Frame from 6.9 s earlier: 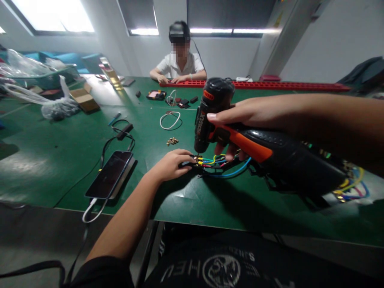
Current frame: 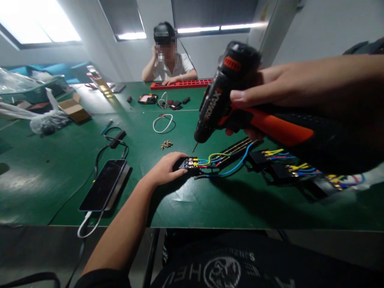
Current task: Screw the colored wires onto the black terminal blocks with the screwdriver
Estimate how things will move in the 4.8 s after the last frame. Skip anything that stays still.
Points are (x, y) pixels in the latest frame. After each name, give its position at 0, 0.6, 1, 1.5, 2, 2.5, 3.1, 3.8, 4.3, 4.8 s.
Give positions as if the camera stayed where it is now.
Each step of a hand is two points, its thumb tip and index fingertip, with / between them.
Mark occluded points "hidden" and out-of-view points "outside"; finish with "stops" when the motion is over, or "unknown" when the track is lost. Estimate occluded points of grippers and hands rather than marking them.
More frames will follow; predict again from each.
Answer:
black and orange cordless screwdriver: (273, 122) (290, 145) (292, 150) (291, 148) (298, 152) (299, 153) (299, 146) stops
left hand: (186, 170)/(189, 157) (186, 170)/(189, 158) (186, 170)/(189, 157) (187, 170)/(189, 158) (187, 170)/(189, 158) (186, 169)/(188, 157) (186, 170)/(188, 157) (187, 171)/(188, 157) (174, 151)/(174, 149) (164, 151)/(163, 146)
right hand: (229, 99)/(219, 114) (280, 128)/(267, 133) (279, 141)/(272, 141) (280, 139)/(272, 142) (282, 144)/(284, 149) (283, 143)/(289, 150) (246, 147)/(252, 144) (208, 177)/(206, 177) (210, 179)/(209, 181) (210, 180)/(208, 182)

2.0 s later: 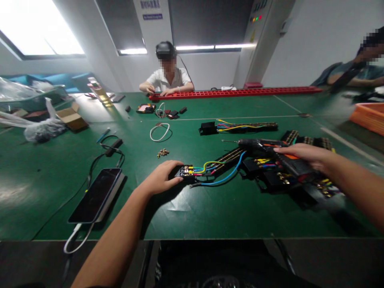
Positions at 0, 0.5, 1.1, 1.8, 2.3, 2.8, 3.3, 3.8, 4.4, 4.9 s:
left hand: (182, 178)/(184, 166) (182, 177)/(184, 166) (181, 178)/(184, 165) (182, 179)/(183, 165) (170, 159)/(170, 157) (160, 159)/(159, 154) (160, 159)/(159, 158) (160, 159)/(161, 160) (163, 158)/(164, 157) (165, 159)/(165, 158)
right hand: (273, 152)/(275, 157) (273, 152)/(280, 158) (239, 155)/(245, 152) (203, 185)/(202, 186) (205, 187)/(204, 190) stops

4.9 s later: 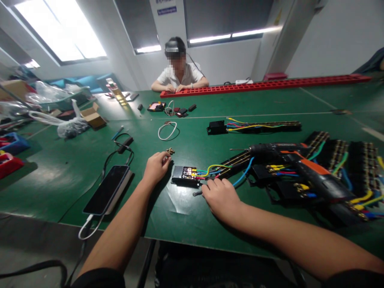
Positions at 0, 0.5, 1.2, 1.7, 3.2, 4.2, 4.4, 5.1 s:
small brass screw: hidden (169, 156) (172, 158) (177, 162) (190, 172) stops
left hand: (170, 158)/(170, 158) (169, 159)/(172, 156) (170, 159)/(173, 156) (174, 163)/(178, 160) (189, 173)/(190, 171) (190, 174)/(192, 174) (190, 175)/(193, 175) (189, 177)/(193, 172)
right hand: (207, 191)/(207, 193) (208, 189)/(207, 192) (203, 186)/(206, 186) (201, 182)/(203, 181) (201, 175)/(206, 178) stops

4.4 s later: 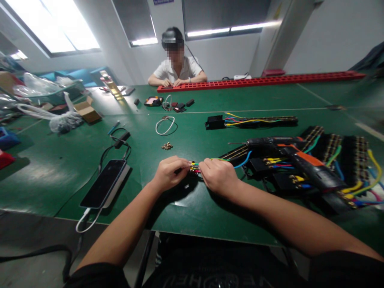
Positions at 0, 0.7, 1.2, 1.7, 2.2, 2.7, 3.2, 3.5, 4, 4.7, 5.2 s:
left hand: (188, 168)/(191, 169) (188, 171)/(191, 165) (182, 173)/(185, 162) (182, 174)/(186, 165) (181, 174)/(183, 169) (178, 175)/(184, 170) (177, 173)/(185, 170) (177, 173)/(185, 170) stops
right hand: (201, 168)/(205, 171) (200, 169)/(204, 171) (200, 171)/(202, 172) (196, 172)/(200, 173) (196, 170)/(200, 173) (198, 170)/(202, 172) (197, 170)/(201, 173) (197, 170)/(201, 172) (198, 171)/(201, 173) (203, 172)/(208, 171) (282, 152)/(297, 150)

